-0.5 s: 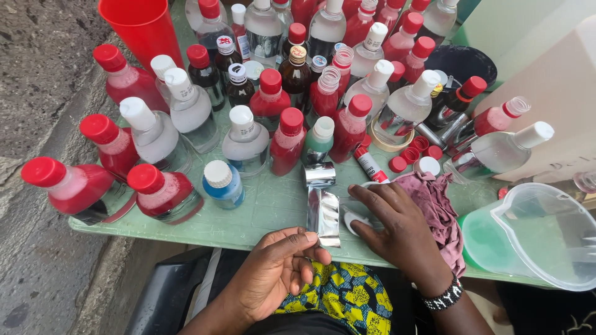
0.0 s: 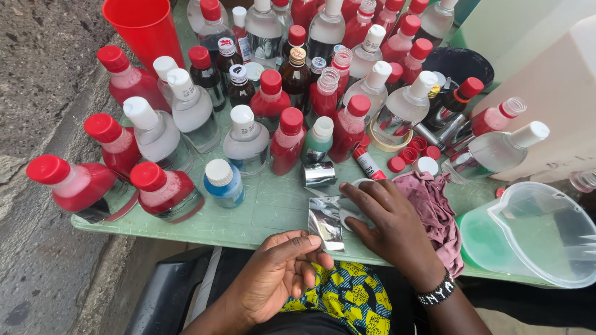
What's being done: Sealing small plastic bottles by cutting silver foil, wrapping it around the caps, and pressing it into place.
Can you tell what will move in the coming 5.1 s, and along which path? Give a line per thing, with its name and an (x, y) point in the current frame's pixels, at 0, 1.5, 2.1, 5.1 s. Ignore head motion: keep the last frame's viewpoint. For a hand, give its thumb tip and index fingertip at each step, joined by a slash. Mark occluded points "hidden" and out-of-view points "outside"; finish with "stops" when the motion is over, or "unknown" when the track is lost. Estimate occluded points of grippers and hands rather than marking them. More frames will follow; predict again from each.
piece of silver foil: (326, 223) (338, 238) (346, 251) (375, 245)
small white-handled scissors: (354, 210) (373, 208) stops
left hand: (318, 237)/(318, 249) (332, 257)/(335, 266) (323, 247)/(326, 260) (376, 19)/outside
right hand: (346, 215)/(343, 186) (337, 276)/(331, 257) (358, 251)/(356, 246) (384, 260)/(378, 260)

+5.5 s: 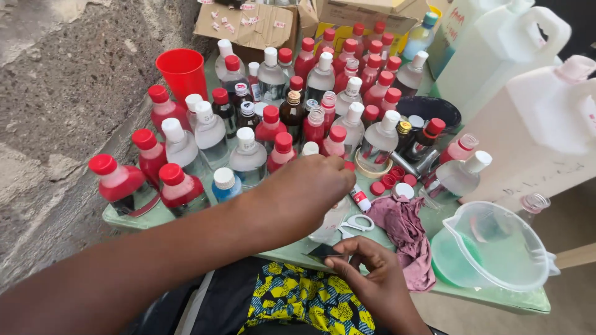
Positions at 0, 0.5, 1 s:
piece of silver foil: (325, 253) (337, 238) (340, 240)
clear plastic bottle with white cap: (331, 216) (330, 204) (331, 205)
left hand: (309, 195)/(334, 199) (332, 206)/(348, 175) (341, 263)/(322, 221)
right hand: (327, 262)/(333, 259) (338, 245)/(347, 239) (340, 250)/(351, 237)

